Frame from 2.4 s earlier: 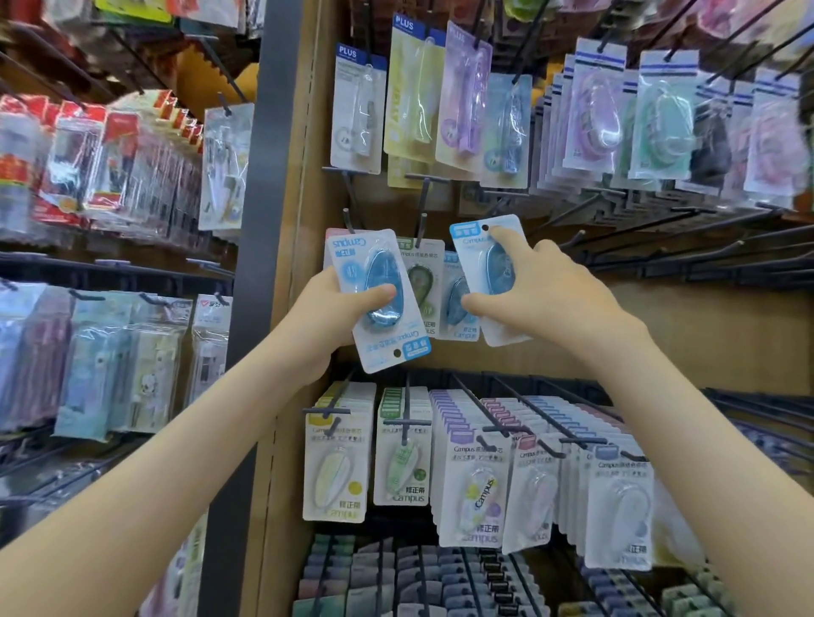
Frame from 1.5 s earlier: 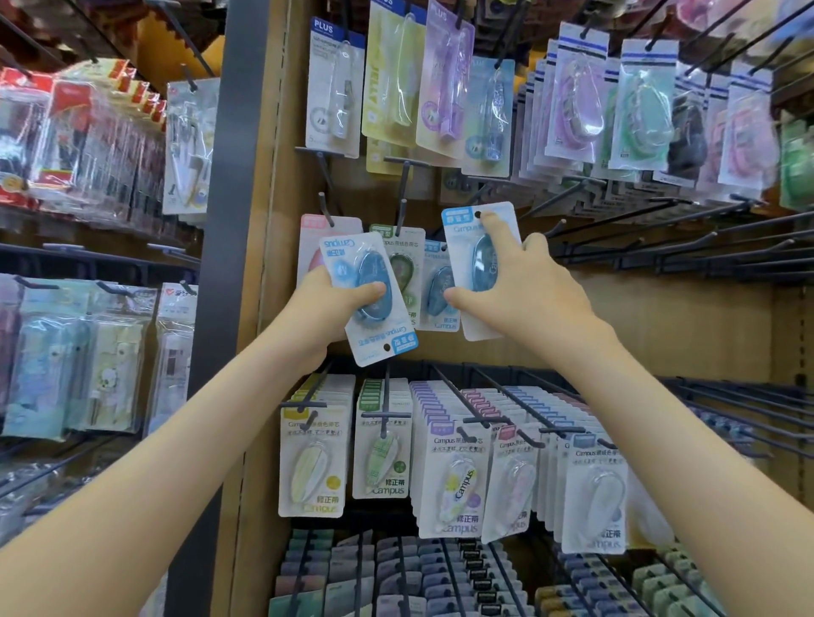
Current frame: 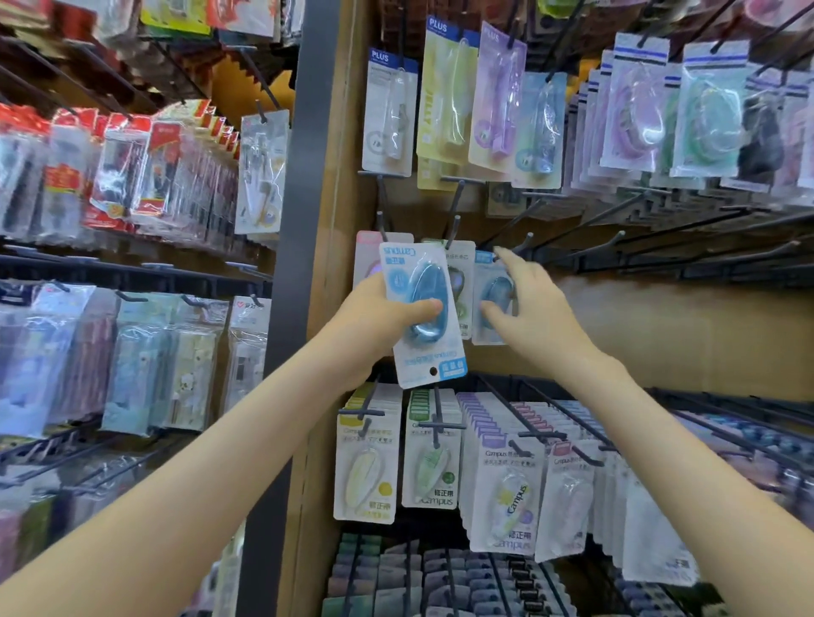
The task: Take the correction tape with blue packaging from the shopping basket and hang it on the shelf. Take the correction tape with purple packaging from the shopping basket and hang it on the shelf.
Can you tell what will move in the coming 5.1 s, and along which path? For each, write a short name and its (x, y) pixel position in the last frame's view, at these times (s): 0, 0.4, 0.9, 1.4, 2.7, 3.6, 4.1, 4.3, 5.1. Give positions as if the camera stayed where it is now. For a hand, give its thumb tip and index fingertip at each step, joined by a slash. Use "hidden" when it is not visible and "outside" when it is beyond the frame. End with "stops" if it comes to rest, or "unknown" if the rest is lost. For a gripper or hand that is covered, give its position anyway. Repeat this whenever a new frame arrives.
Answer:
blue correction tape pack: (424, 312) (521, 337) (546, 289) (536, 292) hidden hidden hidden hidden hidden
left hand: (441, 302)/(430, 278) (526, 344)/(524, 317) (467, 255)/(462, 256) (455, 298)/(447, 240) outside unknown
right hand: (481, 301)/(493, 242) (531, 362)/(554, 326) (532, 285)/(543, 221) (516, 283)/(535, 235) outside unknown

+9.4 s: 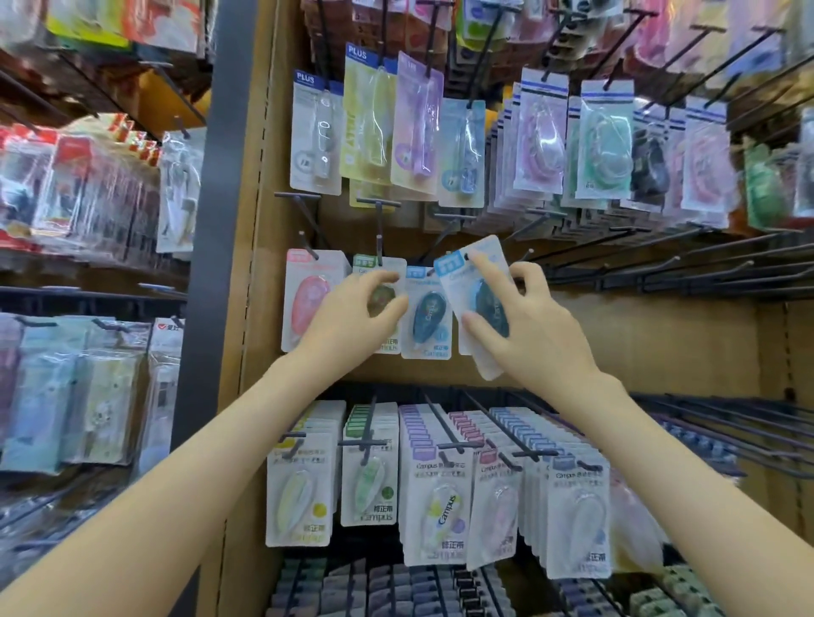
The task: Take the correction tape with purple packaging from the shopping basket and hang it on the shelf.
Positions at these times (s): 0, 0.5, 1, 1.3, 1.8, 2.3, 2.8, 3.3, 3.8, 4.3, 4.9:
blue correction tape pack: (483, 307) (452, 304) (462, 308) (436, 310) stops
left hand: (406, 294)/(400, 271) (378, 333)/(376, 268) (383, 331)/(387, 276) (376, 328)/(386, 272) (378, 359)/(380, 305) outside unknown
right hand: (466, 309)/(473, 248) (429, 290)/(451, 237) (436, 299)/(465, 257) (412, 327)/(440, 266) (414, 359)/(428, 300) outside unknown

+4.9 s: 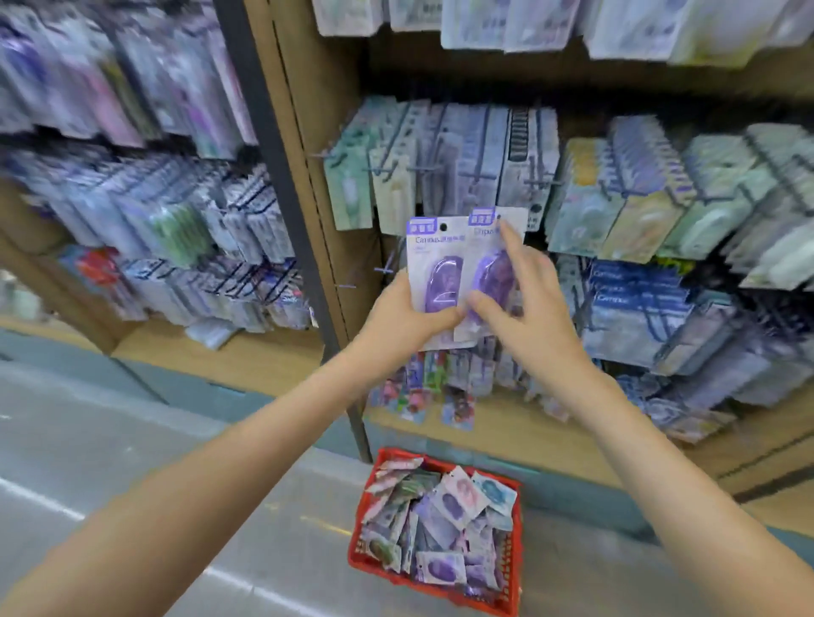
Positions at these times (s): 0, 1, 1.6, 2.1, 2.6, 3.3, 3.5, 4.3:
purple correction tape pack: (441, 282) outside outside outside outside outside outside outside
purple correction tape pack: (493, 277) outside outside outside outside outside outside hidden
left hand: (463, 312)/(450, 273) outside outside outside outside outside outside outside
right hand: (468, 295)/(499, 221) outside outside outside unknown

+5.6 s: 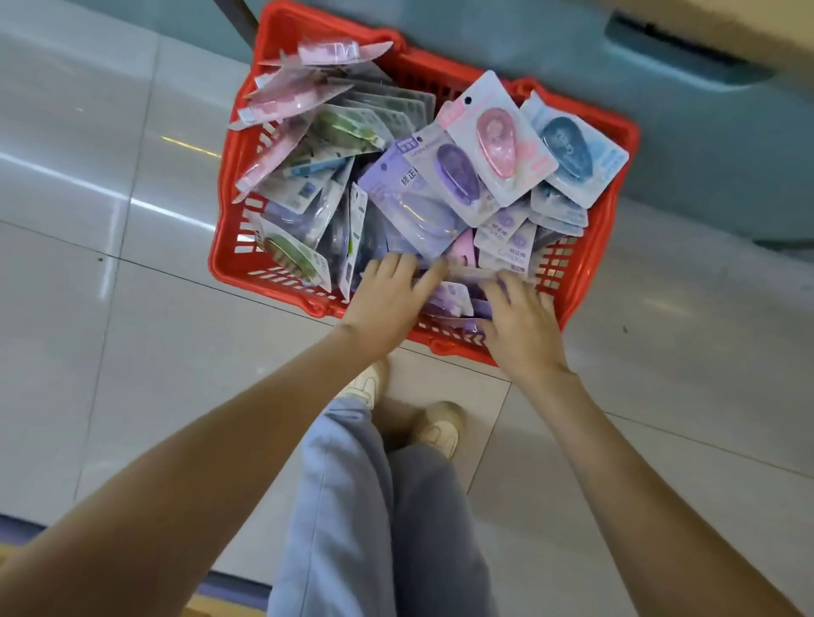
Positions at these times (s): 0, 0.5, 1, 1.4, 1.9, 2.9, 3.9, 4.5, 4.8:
purple correction tape pack: (439, 298) (366, 239) hidden hidden hidden hidden hidden hidden hidden
left hand: (395, 320)/(429, 264) (392, 251)/(366, 213) unknown
right hand: (487, 332)/(488, 291) (635, 274)/(642, 255) unknown

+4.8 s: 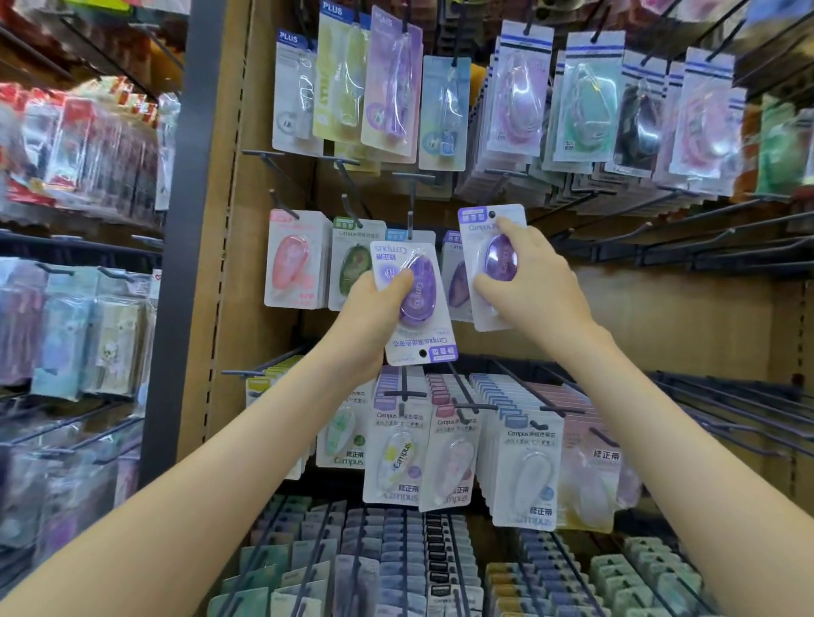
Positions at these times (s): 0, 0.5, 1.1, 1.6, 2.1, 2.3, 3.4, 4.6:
purple correction tape pack: (497, 265) (494, 270) (468, 277) (450, 271) (450, 271) (450, 271) hidden hidden
purple correction tape pack: (415, 299) (411, 294) (390, 294) (438, 329) (496, 258) (494, 269) hidden hidden
left hand: (410, 268)/(416, 266) (407, 262)/(407, 263) (389, 266)/(391, 269) (450, 318)/(459, 300) (389, 303)/(392, 246) (399, 303)/(401, 247) outside outside
right hand: (478, 269)/(500, 210) (474, 267)/(497, 213) (448, 289)/(474, 244) (459, 345)/(437, 288) (479, 242)/(500, 200) (475, 260)/(502, 215) outside outside

